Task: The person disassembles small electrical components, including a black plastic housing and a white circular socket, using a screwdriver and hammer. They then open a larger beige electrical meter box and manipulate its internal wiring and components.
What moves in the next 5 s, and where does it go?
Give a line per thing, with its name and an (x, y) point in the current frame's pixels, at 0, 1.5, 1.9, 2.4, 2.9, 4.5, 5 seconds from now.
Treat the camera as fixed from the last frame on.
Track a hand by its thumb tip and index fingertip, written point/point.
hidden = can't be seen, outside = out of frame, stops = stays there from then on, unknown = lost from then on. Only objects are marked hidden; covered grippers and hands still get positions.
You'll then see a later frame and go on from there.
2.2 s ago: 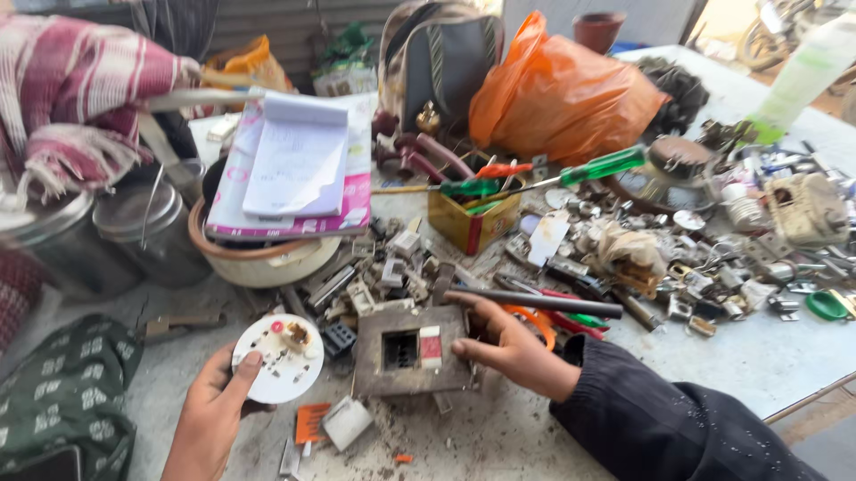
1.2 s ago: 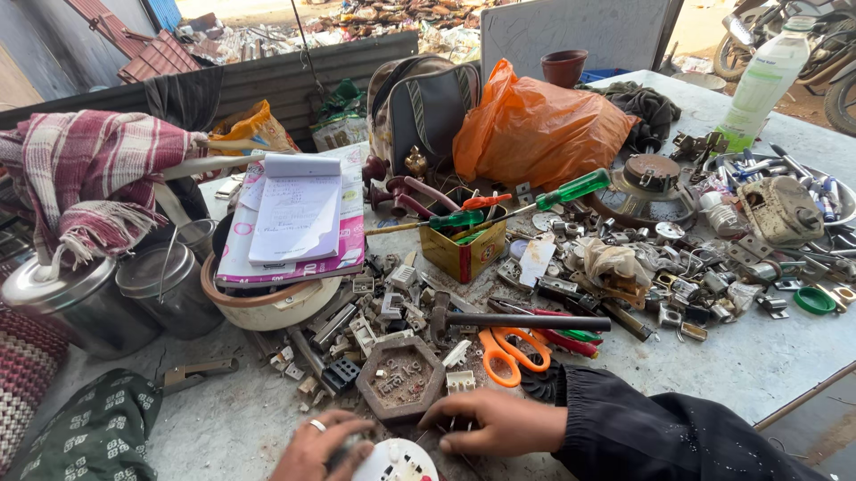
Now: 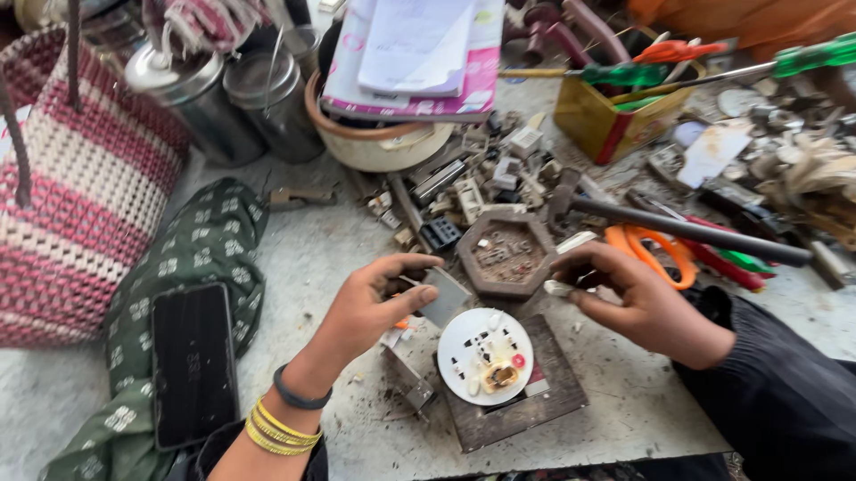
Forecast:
gray-white square switch piece: (443, 297) (479, 322) stops
off-white plastic switch module: (564, 287) (543, 324) (539, 324) (526, 328) (529, 326) hidden hidden
narrow gray-brown strip: (408, 379) (366, 305) (351, 281) (331, 251) (312, 220) stops
left hand: (434, 293)/(439, 264) (383, 317)/(389, 293) (330, 232)/(324, 196) (363, 205)/(377, 172) (416, 227)/(403, 196) unknown
right hand: (577, 300)/(556, 267) (568, 338)/(540, 296) (561, 341)/(534, 302) (536, 345)/(516, 312) (543, 335)/(521, 308) (617, 257)/(628, 213) outside

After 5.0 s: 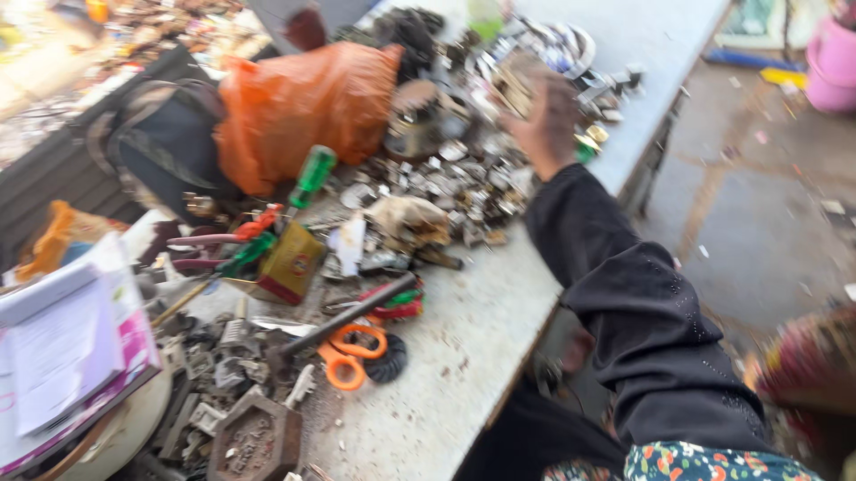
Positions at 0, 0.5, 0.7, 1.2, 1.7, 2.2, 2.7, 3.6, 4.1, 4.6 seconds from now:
beige vented meter box: (519, 86) (520, 48) (458, 88) (248, 474) outside outside outside outside outside outside
right hand: (473, 100)/(516, 42) (503, 43)/(551, 11) (497, 70)/(463, 63) (289, 370)/(279, 421) (331, 376)/(327, 401) outside (334, 337)/(318, 331) (322, 272)/(317, 260) unknown

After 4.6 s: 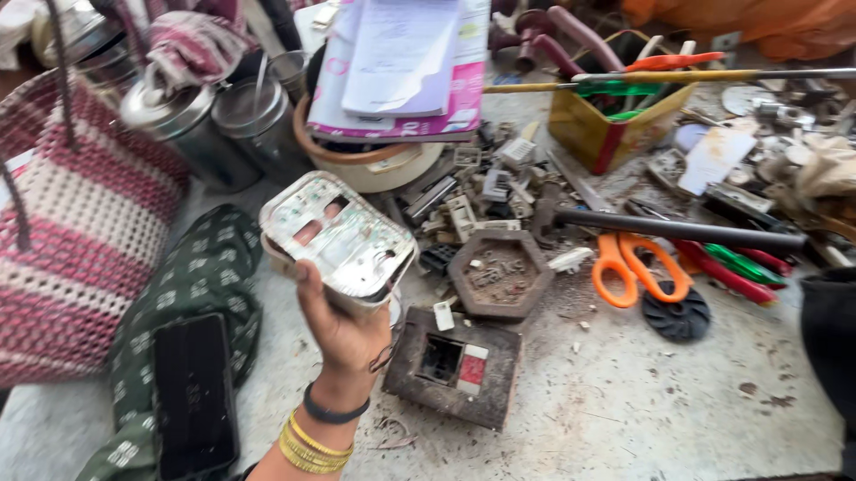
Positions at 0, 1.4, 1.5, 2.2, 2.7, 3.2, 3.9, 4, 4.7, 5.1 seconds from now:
beige vented meter box: (337, 240) (375, 253) (378, 254) (386, 255) (395, 264) (398, 263) (402, 262) (403, 263) (427, 267) (429, 266)
medium green screwdriver: hidden hidden hidden (770, 93) (773, 182) (681, 204) stops
short green screwdriver: (729, 259) hidden hidden hidden hidden hidden (725, 257) (714, 260) (682, 309) (591, 350)
left hand: (302, 269)/(315, 218) (348, 278)/(356, 227) (351, 276)/(358, 228) (363, 279)/(372, 233) (373, 287)/(379, 240) (378, 287)/(387, 237) (382, 287)/(389, 237) (384, 288)/(391, 238) (411, 307)/(432, 244) (411, 301)/(429, 247)

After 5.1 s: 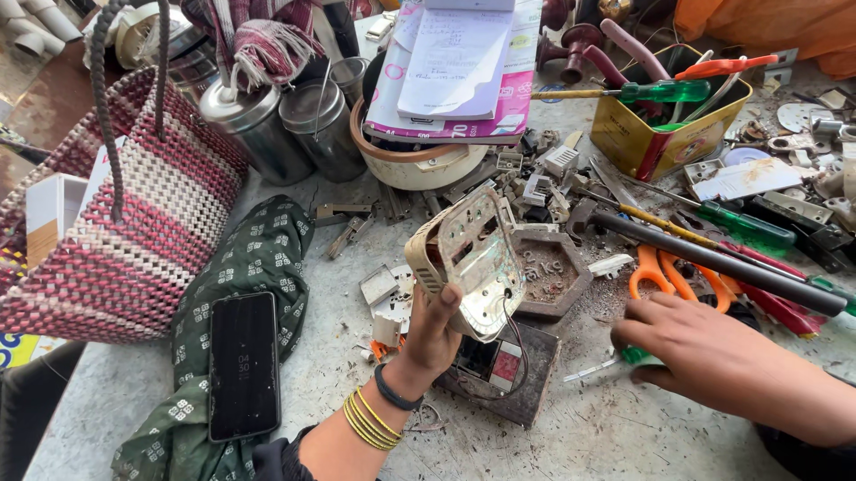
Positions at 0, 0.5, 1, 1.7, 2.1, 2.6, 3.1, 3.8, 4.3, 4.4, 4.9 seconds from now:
beige vented meter box: (468, 262) (477, 271) (483, 276) (486, 277) (489, 279) (503, 281) (484, 275) stops
short green screwdriver: (626, 357) (653, 344) (591, 342) (596, 339) (599, 336) (602, 342) (571, 328) stops
left hand: (451, 292)/(468, 244) (469, 300)/(479, 257) (476, 306)/(484, 267) (482, 312)/(481, 257) (495, 316)/(480, 238) (520, 328)/(487, 227) (510, 319)/(470, 225) (499, 315)/(466, 228) (507, 312)/(467, 225) (503, 309)/(467, 227) (498, 310)/(467, 231)
right hand: (628, 380)/(621, 340) (641, 358)/(640, 337) (612, 355)/(582, 331) (604, 360)/(574, 326) (607, 361)/(574, 322) (611, 366)/(581, 324) (609, 366)/(575, 317) (601, 365)/(568, 319) stops

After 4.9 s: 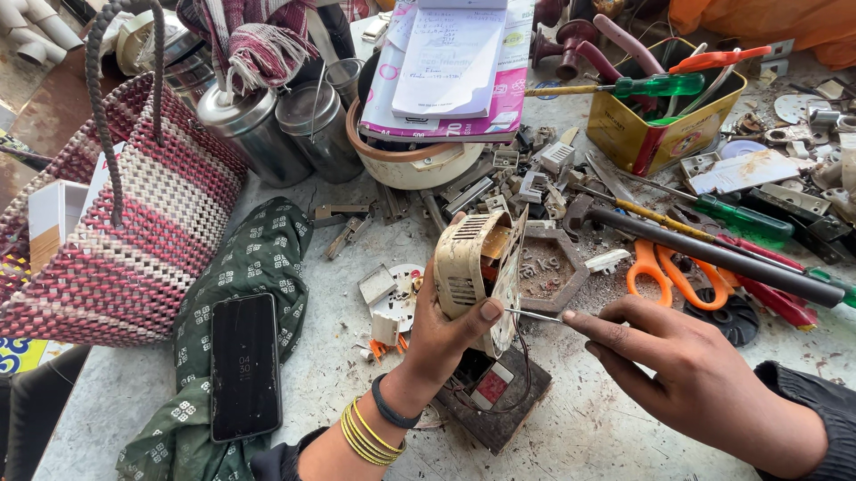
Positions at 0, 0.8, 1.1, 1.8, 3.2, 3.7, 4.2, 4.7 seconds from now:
beige vented meter box: (479, 275) (481, 273) (491, 277) (482, 277) (491, 276) (480, 267) (460, 257) (463, 261)
short green screwdriver: (568, 321) (597, 328) (572, 319) (598, 342) (571, 325) (565, 317) (574, 306) (579, 312)
left hand: (494, 308)/(463, 230) (509, 311)/(464, 222) (516, 326)/(464, 221) (495, 307)/(471, 235) (518, 316)/(473, 226) (511, 310)/(462, 217) (468, 279)/(461, 239) (472, 282)/(461, 238)
right hand: (597, 360)/(562, 315) (612, 354)/(566, 315) (590, 352)/(563, 311) (596, 362)/(568, 323) (615, 356)/(571, 313) (605, 344)/(573, 310) (580, 327)/(555, 287) (584, 337)/(553, 295)

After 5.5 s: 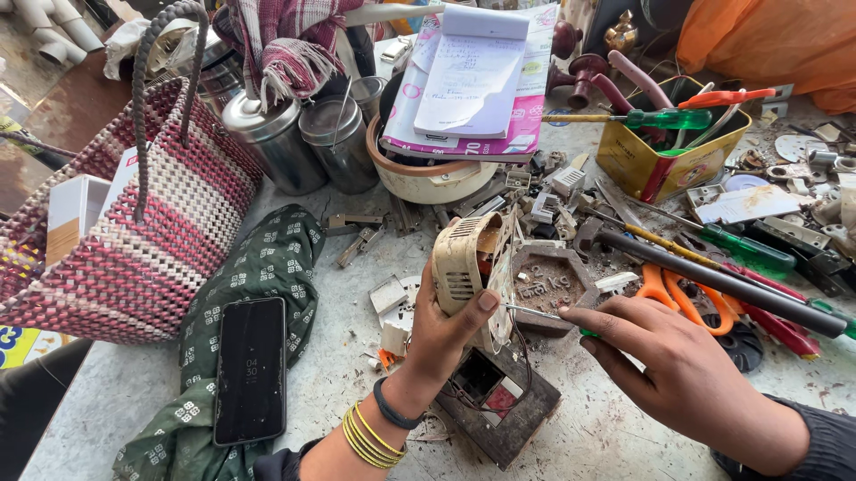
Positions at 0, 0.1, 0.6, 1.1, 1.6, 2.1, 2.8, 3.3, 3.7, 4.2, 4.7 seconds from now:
beige vented meter box: (475, 274) (474, 275) (473, 274) (476, 275) (487, 277) (501, 282) (515, 307) (510, 301) (504, 296) (499, 294) (508, 304)
short green screwdriver: (583, 329) (582, 329) (585, 329) (588, 327) (587, 339) (600, 336) (588, 343) (575, 349) (589, 329) (592, 318) (589, 320)
left hand: (489, 296)/(466, 241) (490, 296)/(467, 241) (488, 295)/(465, 240) (499, 305)/(461, 232) (516, 322)/(465, 228) (526, 328)/(476, 228) (532, 344)/(497, 261) (523, 339)/(496, 274) (515, 327)/(489, 265) (502, 324)/(495, 267) (517, 333)/(496, 264)
right hand: (590, 352)/(560, 305) (591, 352)/(561, 305) (589, 352)/(563, 305) (597, 352)/(566, 299) (594, 357)/(568, 317) (593, 356)/(581, 313) (560, 354)/(561, 333) (556, 359)/(553, 328) (557, 333)/(556, 307) (561, 327)/(559, 305) (567, 345)/(565, 307)

